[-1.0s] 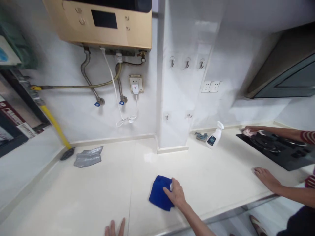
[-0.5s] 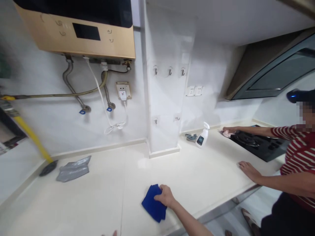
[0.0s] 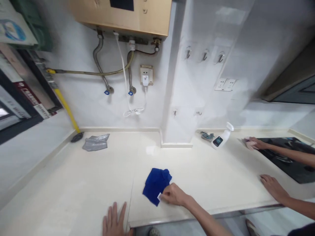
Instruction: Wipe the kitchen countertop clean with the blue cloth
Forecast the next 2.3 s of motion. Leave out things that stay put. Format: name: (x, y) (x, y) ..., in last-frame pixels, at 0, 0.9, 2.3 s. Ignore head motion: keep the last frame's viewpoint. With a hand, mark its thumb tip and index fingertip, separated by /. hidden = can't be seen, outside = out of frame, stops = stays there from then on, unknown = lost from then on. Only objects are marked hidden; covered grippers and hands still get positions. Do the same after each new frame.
blue cloth: (157, 186) (154, 187) (164, 183)
right hand: (162, 192)/(163, 194) (158, 189)/(156, 176) (169, 175)/(170, 175)

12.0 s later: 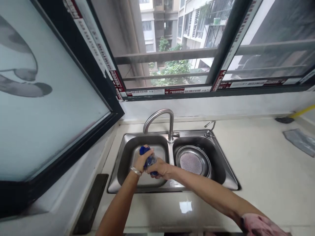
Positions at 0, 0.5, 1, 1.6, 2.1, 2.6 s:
blue cloth: (148, 159) (147, 149) (153, 147) (157, 142) (180, 198) (159, 160)
left hand: (154, 149)/(147, 151) (151, 143)/(146, 149) (156, 146)/(153, 147) (147, 133)/(152, 134) (177, 174)/(175, 177) (160, 150)/(158, 151)
right hand: (144, 172)/(148, 168) (147, 162)/(148, 155) (150, 158)/(154, 149) (155, 147)/(155, 148) (181, 197)/(176, 204) (156, 170)/(159, 162)

